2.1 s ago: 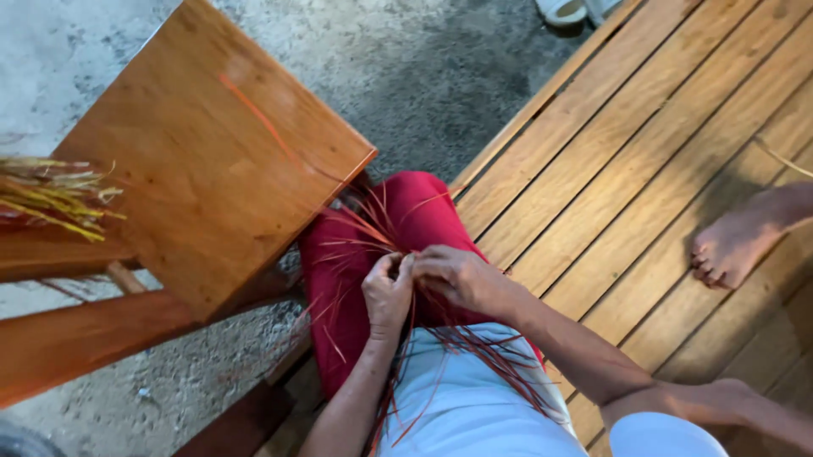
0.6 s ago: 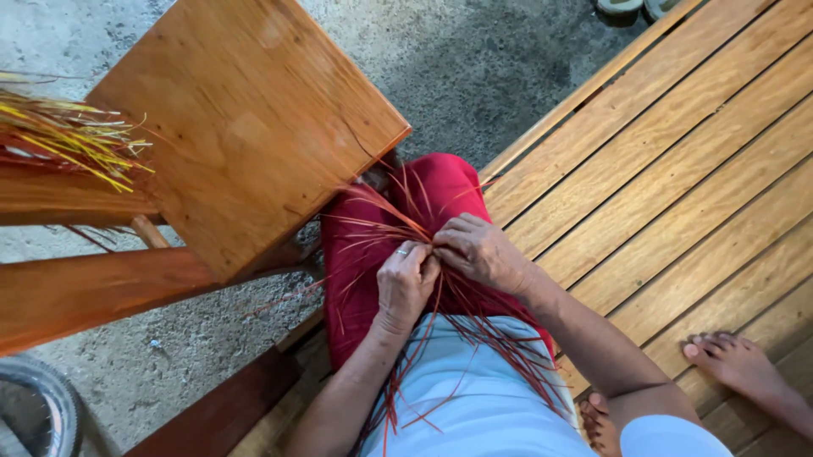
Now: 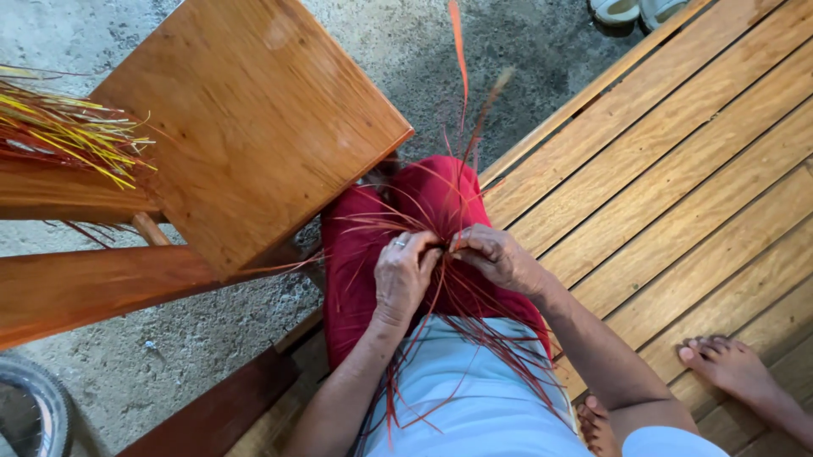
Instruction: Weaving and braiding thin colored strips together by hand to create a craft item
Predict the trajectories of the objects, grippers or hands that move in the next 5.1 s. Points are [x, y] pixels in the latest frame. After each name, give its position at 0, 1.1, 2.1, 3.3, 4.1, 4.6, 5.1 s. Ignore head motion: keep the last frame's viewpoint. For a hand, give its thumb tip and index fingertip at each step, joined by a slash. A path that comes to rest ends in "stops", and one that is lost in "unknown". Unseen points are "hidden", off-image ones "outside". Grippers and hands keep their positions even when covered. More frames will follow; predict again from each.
red woven strip bundle: [443, 245] [435, 242] [433, 242] [452, 213] stops
left hand: [438, 254]/[436, 242] [438, 256]/[435, 252] [436, 256]/[433, 251] [450, 227]/[448, 220] stops
right hand: [457, 253]/[455, 253] [453, 255]/[439, 246] [446, 248]/[436, 242] [472, 225]/[465, 220] [465, 226]/[466, 222] [466, 234]/[459, 225] [463, 236]/[459, 229]

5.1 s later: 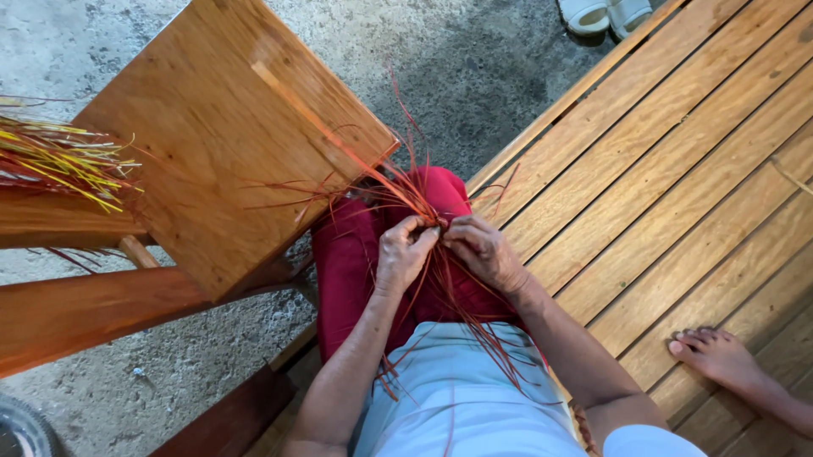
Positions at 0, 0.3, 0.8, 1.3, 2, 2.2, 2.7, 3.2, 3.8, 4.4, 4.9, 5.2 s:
right hand: [447, 243]/[443, 236] [450, 237]/[448, 231] [443, 226]/[438, 222] [438, 237]/[434, 226] [444, 233]/[438, 227] [440, 235]/[434, 229] [445, 244]/[444, 239] [463, 260]/[453, 257] [443, 242]/[446, 235] [442, 240]/[443, 229] [444, 241]/[436, 235] [443, 237]/[436, 227]

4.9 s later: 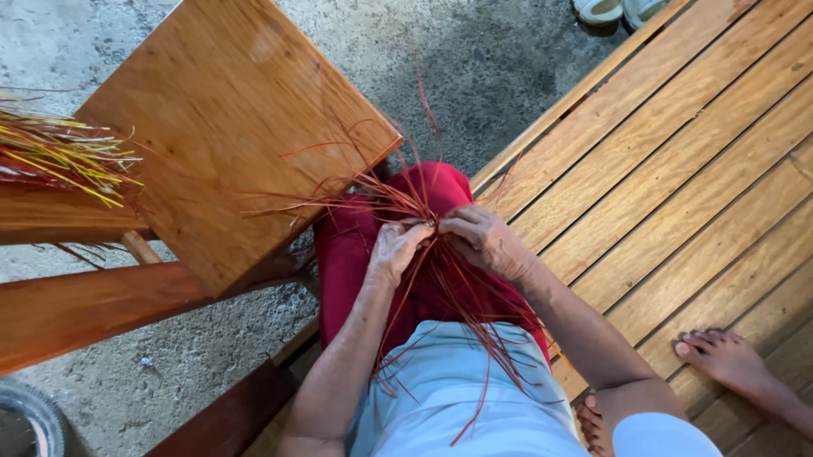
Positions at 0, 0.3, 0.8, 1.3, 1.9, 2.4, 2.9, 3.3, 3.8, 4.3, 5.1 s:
left hand: [432, 228]/[433, 229] [431, 226]/[434, 229] [437, 232]/[434, 228] [432, 225]/[432, 222] [434, 227]/[433, 224] [437, 229]/[432, 225] [441, 234]/[433, 225] [446, 238]/[438, 230] [441, 232]/[439, 226] [435, 228]/[432, 228] [437, 238]/[436, 232]
right hand: [447, 236]/[438, 230] [446, 233]/[439, 223] [445, 232]/[442, 222] [445, 237]/[438, 222] [441, 233]/[438, 224] [435, 261]/[432, 257] [437, 291]/[433, 285] [513, 213]/[497, 230] [444, 252]/[449, 242] [427, 283]/[423, 263] [457, 246]/[448, 225]

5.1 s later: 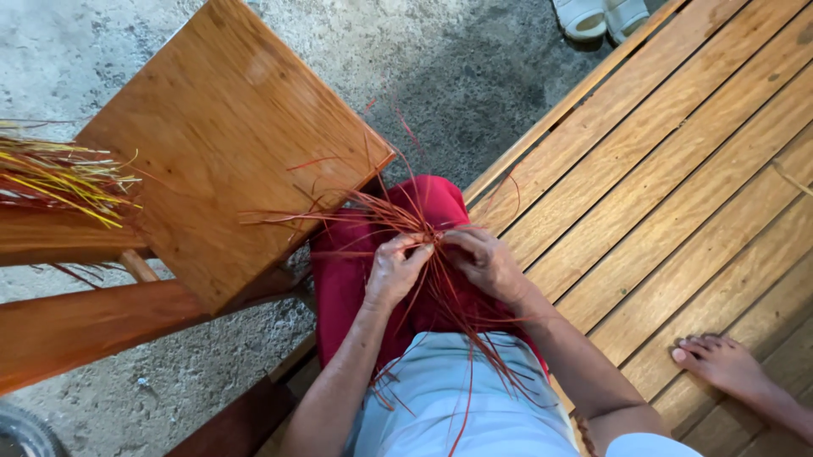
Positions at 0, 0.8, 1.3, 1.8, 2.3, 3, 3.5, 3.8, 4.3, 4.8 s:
red woven strip bundle: [433, 237] [427, 236] [426, 236] [428, 231] [429, 237] [424, 235] [426, 237] [425, 235] [418, 238] [414, 240]
right hand: [452, 259]/[443, 238] [436, 246]/[433, 239] [437, 249]/[429, 240] [431, 243]/[422, 233] [436, 246]/[435, 239] [438, 260]/[434, 254] [440, 263]/[433, 256] [447, 255]/[432, 242] [434, 249]/[421, 242] [433, 250]/[412, 242]

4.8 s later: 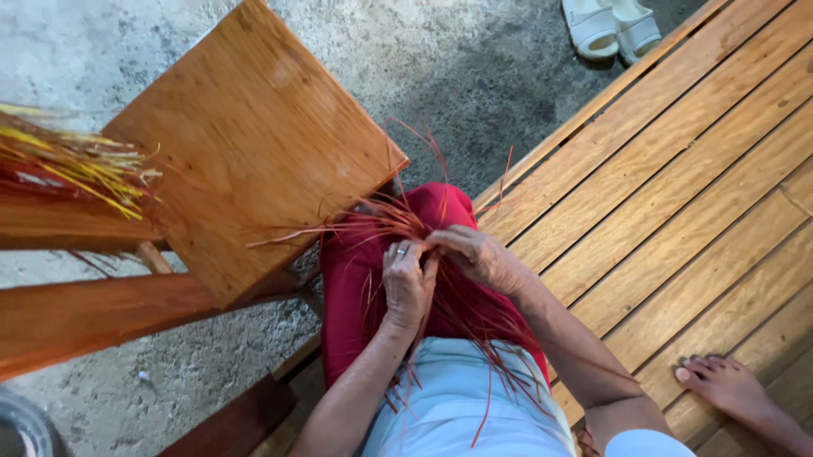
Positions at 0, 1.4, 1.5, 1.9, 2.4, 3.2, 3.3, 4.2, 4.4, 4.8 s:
right hand: [445, 250]/[425, 241] [449, 246]/[445, 237] [449, 246]/[445, 236] [456, 232]/[451, 226] [445, 243]/[434, 233] [452, 254]/[433, 242] [448, 250]/[439, 245] [415, 306]/[420, 306] [411, 316]/[415, 315] [434, 259]/[428, 248]

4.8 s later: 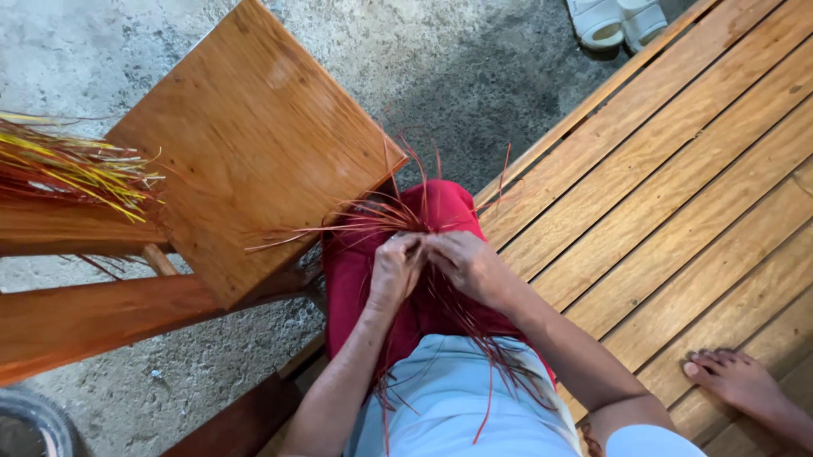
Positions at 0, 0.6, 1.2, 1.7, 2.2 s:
right hand: [433, 257]/[426, 246] [444, 267]/[438, 263] [440, 276]/[433, 269] [429, 250]/[430, 243] [430, 237]/[434, 230]

